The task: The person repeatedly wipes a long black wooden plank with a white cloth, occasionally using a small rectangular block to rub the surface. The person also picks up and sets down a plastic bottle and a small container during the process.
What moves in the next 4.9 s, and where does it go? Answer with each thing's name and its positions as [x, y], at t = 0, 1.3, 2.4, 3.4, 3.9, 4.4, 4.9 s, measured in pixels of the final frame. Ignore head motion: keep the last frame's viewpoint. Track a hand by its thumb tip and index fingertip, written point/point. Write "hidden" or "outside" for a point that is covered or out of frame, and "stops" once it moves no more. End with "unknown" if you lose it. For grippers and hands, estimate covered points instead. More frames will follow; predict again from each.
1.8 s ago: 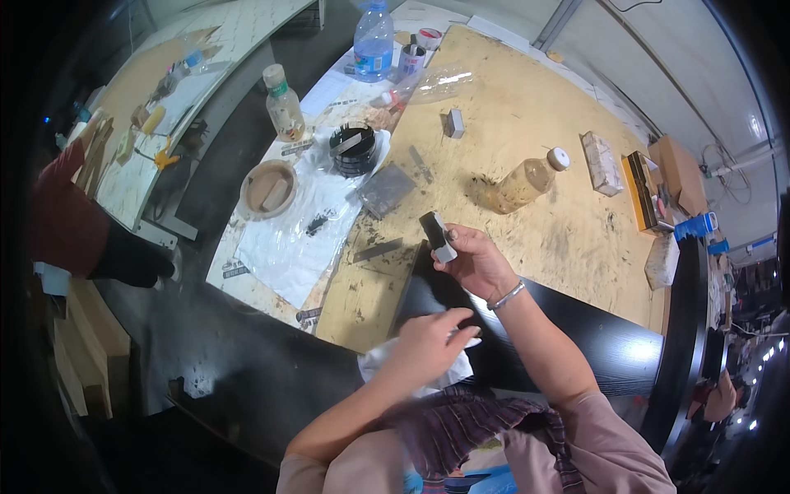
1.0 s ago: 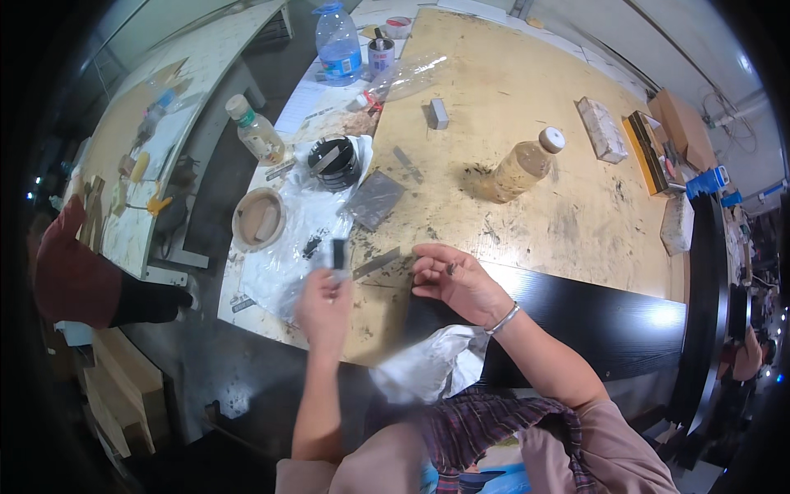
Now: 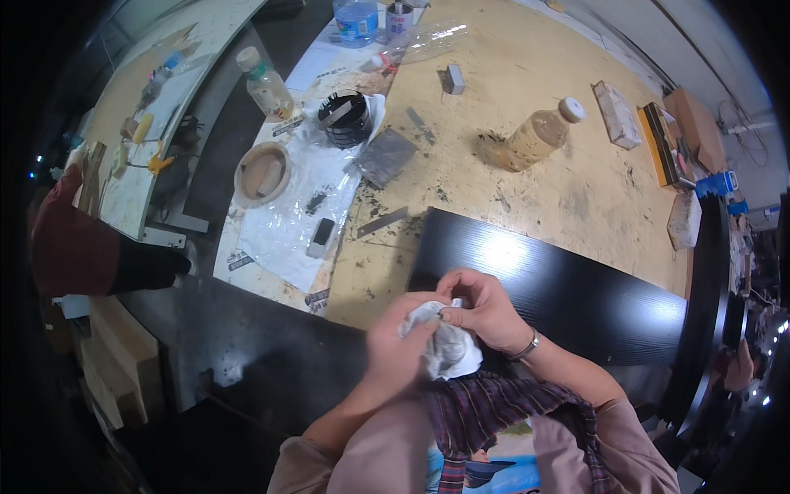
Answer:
stained white cloth: [446, 342] [463, 340] [460, 321] [461, 330] [495, 333] [490, 356] [473, 371]
white-capped plastic bottle of yellow liquid: [539, 136] [539, 136] [515, 219] [525, 145] [527, 156] stops
left hand: [433, 318]/[437, 303] [439, 317]/[451, 298] [443, 282]/[450, 259] [442, 301]/[452, 279] [482, 316]/[494, 287] [478, 331]/[488, 315] [468, 325]/[477, 312]
right hand: [437, 316]/[437, 298] [539, 178]/[564, 160] [514, 229]/[500, 211] [513, 162]/[533, 138] [485, 290]/[481, 287] [485, 309]/[473, 299] [478, 322]/[462, 311]

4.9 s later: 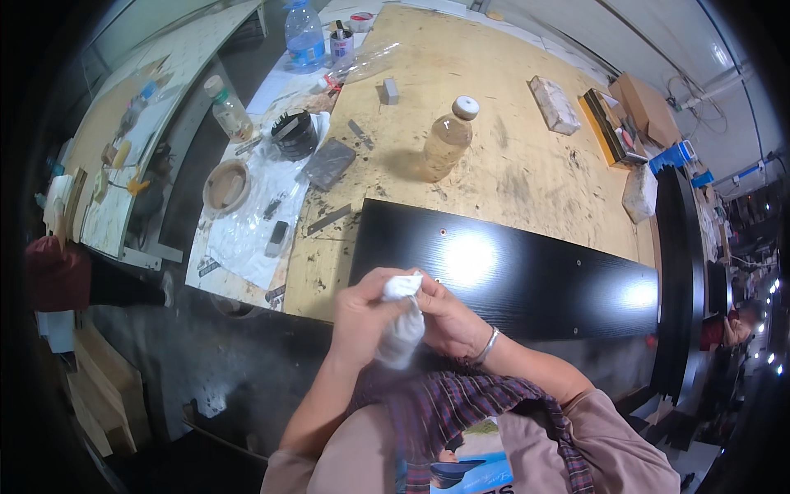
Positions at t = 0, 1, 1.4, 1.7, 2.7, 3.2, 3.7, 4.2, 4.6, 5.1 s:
small gray block with black face: [276, 238] [276, 238] [276, 238] [276, 238] [276, 238] [276, 238] [276, 238] [305, 217] [331, 199] [366, 177]
stained white cloth: [402, 321] [418, 326] [385, 314] [377, 313] [374, 302] [401, 309] [262, 329] [331, 353] [309, 361] [280, 262]
left hand: [407, 294]/[413, 280] [432, 302]/[426, 292] [379, 269]/[386, 267] [347, 269]/[363, 259] [306, 298]/[292, 285] [374, 329]/[374, 309] [199, 334]/[223, 295] [297, 356]/[314, 346] [266, 358]/[280, 351] [248, 203]/[241, 194]
right hand: [413, 287]/[400, 282] [417, 302]/[413, 293] [416, 308]/[398, 279] [406, 308]/[393, 283] [441, 240]/[431, 244] [426, 233]/[420, 248] [413, 235]/[412, 241] [292, 247]/[287, 244] [286, 243]/[279, 240] [373, 184]/[383, 183]

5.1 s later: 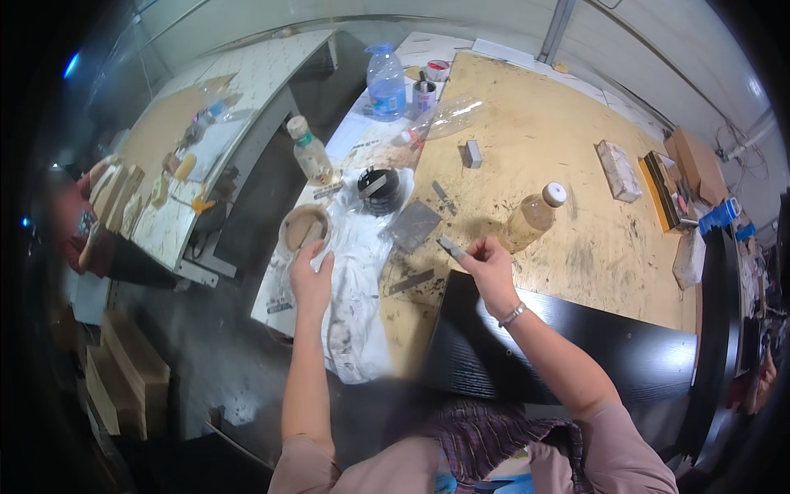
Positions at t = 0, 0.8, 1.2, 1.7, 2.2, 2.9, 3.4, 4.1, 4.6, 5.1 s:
small gray block with black face: [453, 249] [495, 272] [505, 281] [505, 281] [504, 282] [503, 284] [503, 284] [429, 206] [396, 191] [398, 192]
thin metal blade strip: [373, 186] [372, 209] [409, 279] [415, 274] [415, 272] [359, 187] [380, 193] [367, 189] [366, 192] [375, 198]
left hand: [328, 254]/[321, 243] [355, 222]/[356, 222] [387, 276]/[391, 274] [394, 268]/[398, 268] [393, 267]/[397, 266] [343, 188]/[341, 186] [365, 185]/[361, 187] [350, 192]/[352, 197] [351, 198]/[353, 202] [360, 210]/[361, 212]
right hand: [457, 255]/[466, 254] [506, 277]/[508, 278] [517, 286]/[517, 285] [516, 285]/[516, 285] [516, 288]/[515, 286] [513, 289]/[514, 287] [512, 289]/[513, 286] [440, 208]/[435, 211] [408, 185]/[404, 191] [406, 186]/[400, 192]

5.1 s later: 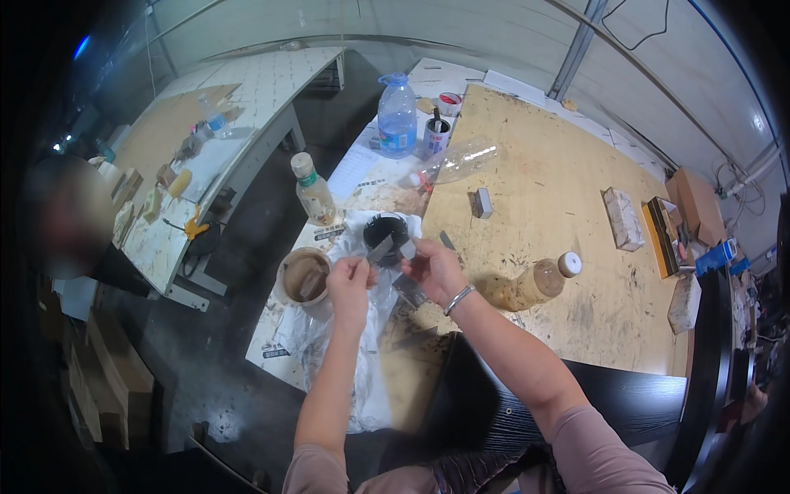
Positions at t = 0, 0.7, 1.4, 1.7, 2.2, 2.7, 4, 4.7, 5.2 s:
small gray block with black face: [405, 246] [405, 261] [442, 305] [447, 315] [470, 330] [521, 348] [500, 365] [464, 328] [521, 344]
stained white cloth: [365, 377] [365, 377] [365, 377] [365, 377] [365, 377] [365, 377] [365, 384] [365, 441] [371, 433]
white-capped plastic bottle of yellow liquid: [542, 282] [542, 282] [542, 282] [542, 282] [542, 282] [530, 265] [488, 211] stops
thin metal blade strip: [380, 249] [372, 239] [376, 234] stops
left hand: [363, 259]/[364, 261] [360, 249]/[362, 251] [363, 237]/[360, 238] [363, 237]/[358, 237] [463, 254]/[450, 230] [531, 278]/[518, 243] [353, 365]/[337, 338] [316, 429]/[298, 409] [320, 421]/[304, 400]
right hand: [413, 238]/[407, 243] [417, 257]/[410, 263] [459, 302]/[446, 303] [465, 312]/[452, 311] [489, 329]/[474, 325] [534, 352]/[522, 343] [520, 366]/[487, 359] [463, 339]/[467, 323] [510, 350]/[513, 338]

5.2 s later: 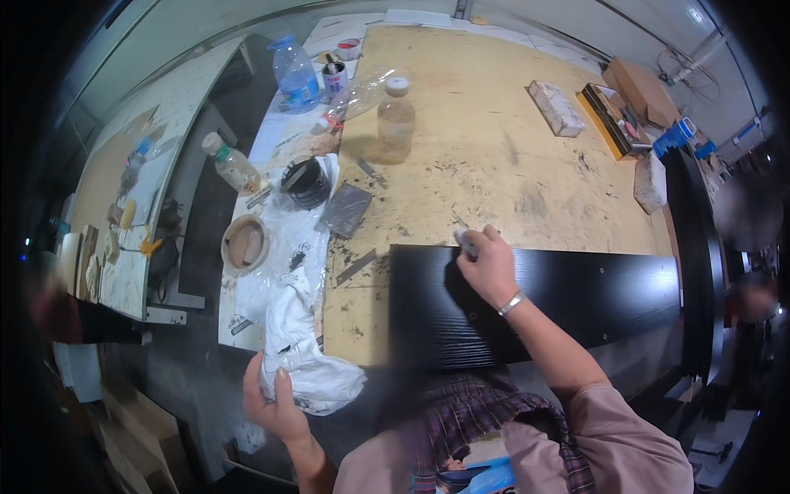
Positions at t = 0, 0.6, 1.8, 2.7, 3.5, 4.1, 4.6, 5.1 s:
small gray block with black face: [467, 243] [560, 250] [668, 257] [675, 266] [680, 268] [638, 286] [638, 284] [632, 276]
stained white cloth: [306, 358] [331, 343] [669, 297] [688, 272] [619, 279] [501, 280] [409, 264] [568, 276]
left hand: [280, 370]/[260, 353] [279, 350]/[262, 326] [609, 308]/[603, 285] [655, 257]/[653, 255] [557, 253]/[556, 248] [462, 250]/[457, 244] [343, 218]/[341, 206] [492, 242]/[501, 232]
right hand: [458, 253]/[456, 239] [553, 255]/[555, 246] [669, 261]/[668, 254] [673, 268]/[674, 266] [677, 268]/[679, 268] [637, 288]/[639, 280] [638, 285]/[637, 279] [631, 278]/[632, 273]

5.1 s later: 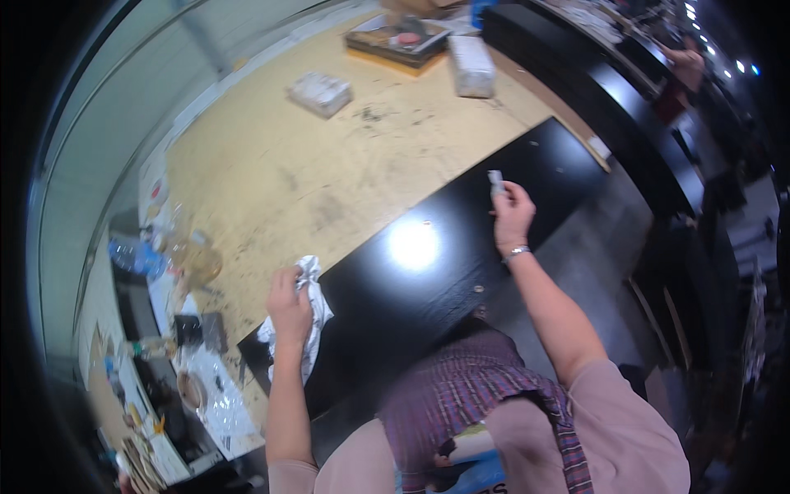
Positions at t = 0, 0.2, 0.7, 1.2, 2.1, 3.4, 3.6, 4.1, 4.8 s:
small gray block with black face: [497, 186] [506, 192] [601, 173] [548, 119] [593, 171] [596, 196] [564, 229] [458, 317] [299, 427]
stained white cloth: [305, 315] [366, 277] [417, 244] [415, 245] [416, 245] [414, 249] [415, 248] [313, 334] [293, 355]
left hand: [303, 285]/[300, 274] [378, 235]/[381, 220] [424, 208]/[426, 194] [421, 215]/[422, 201] [421, 215]/[423, 201] [419, 212]/[420, 198] [421, 210]/[422, 197] [321, 291]/[318, 281] [299, 305]/[296, 297]
right hand: [497, 190]/[496, 183] [508, 197]/[509, 189] [601, 180]/[601, 169] [555, 121]/[545, 116] [598, 173]/[591, 168] [593, 208]/[595, 188] [566, 240]/[567, 215] [465, 330]/[460, 307] [320, 435]/[298, 421]

